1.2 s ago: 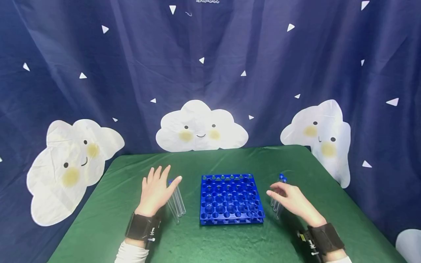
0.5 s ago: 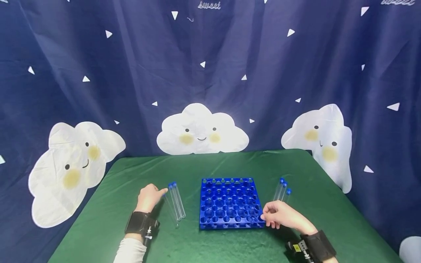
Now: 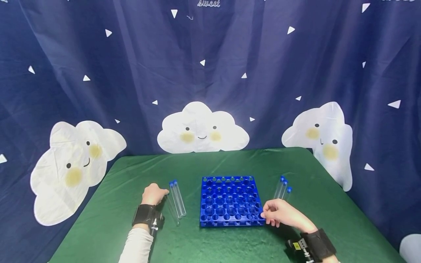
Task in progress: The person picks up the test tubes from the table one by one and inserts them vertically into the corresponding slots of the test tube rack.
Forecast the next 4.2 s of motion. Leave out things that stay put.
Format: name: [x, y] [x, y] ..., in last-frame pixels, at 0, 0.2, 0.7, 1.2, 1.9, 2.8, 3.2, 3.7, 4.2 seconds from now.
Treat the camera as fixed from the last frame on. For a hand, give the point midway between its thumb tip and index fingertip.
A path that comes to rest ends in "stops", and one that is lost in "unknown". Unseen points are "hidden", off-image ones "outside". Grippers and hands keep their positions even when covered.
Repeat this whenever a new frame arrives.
clear test tube with blue cap: [172, 208] [170, 209] [167, 203] [173, 185] [200, 179] [205, 186] stops
left hand: [163, 196] [162, 196] [161, 186] [167, 171] [196, 166] [203, 176] [202, 176] [195, 178] [173, 183]

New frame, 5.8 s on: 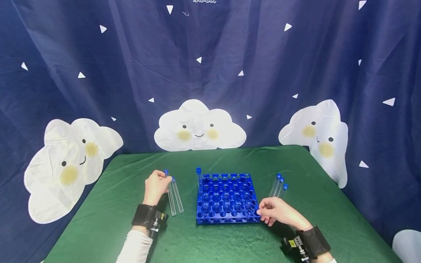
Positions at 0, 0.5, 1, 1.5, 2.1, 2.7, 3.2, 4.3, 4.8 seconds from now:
clear test tube with blue cap: [170, 192] [178, 182] [199, 177] [211, 180] [211, 184] [211, 185] [211, 185] [210, 181] [210, 181]
left hand: [166, 178] [173, 171] [195, 169] [209, 173] [210, 176] [210, 177] [208, 176] [173, 175] [176, 184]

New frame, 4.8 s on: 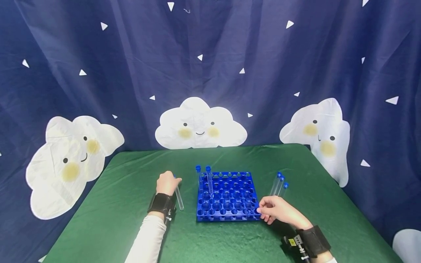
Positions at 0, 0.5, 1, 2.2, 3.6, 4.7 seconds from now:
clear test tube with blue cap: [179, 195] [179, 194] [179, 191] [206, 178] [222, 183] [222, 183]
left hand: [177, 181] [175, 185] [177, 182] [204, 168] [221, 175] [209, 181]

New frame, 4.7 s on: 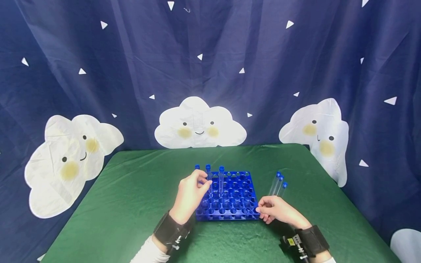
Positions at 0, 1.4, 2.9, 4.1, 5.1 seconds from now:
clear test tube with blue cap: [282, 191] [282, 191] [278, 200] [273, 175] [236, 176]
left hand: [209, 181] [198, 209] stops
right hand: [258, 213] [258, 212] [285, 190] [280, 164] [241, 167]

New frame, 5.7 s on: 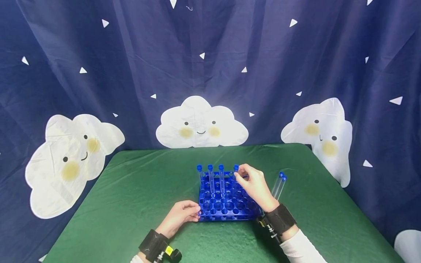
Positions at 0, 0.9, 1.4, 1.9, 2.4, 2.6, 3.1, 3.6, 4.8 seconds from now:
clear test tube with blue cap: [280, 190] [280, 190] [280, 190] [280, 190] [281, 192] [281, 192] [284, 186] [279, 172] [245, 180]
right hand: [237, 174] [251, 166] [277, 162] [283, 183] [282, 187] [283, 187] [284, 178] [279, 162] [245, 177]

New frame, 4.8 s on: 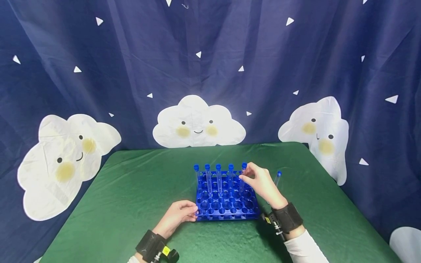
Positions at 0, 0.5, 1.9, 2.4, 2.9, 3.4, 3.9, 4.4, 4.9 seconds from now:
clear test tube with blue cap: [276, 182] [276, 182] [276, 182] [274, 187] [277, 190] [279, 185] [278, 173] [261, 169] [253, 175]
right hand: [243, 176] [242, 178] [277, 173] [277, 184] [280, 185] [280, 178] [281, 166] [265, 165] [257, 173]

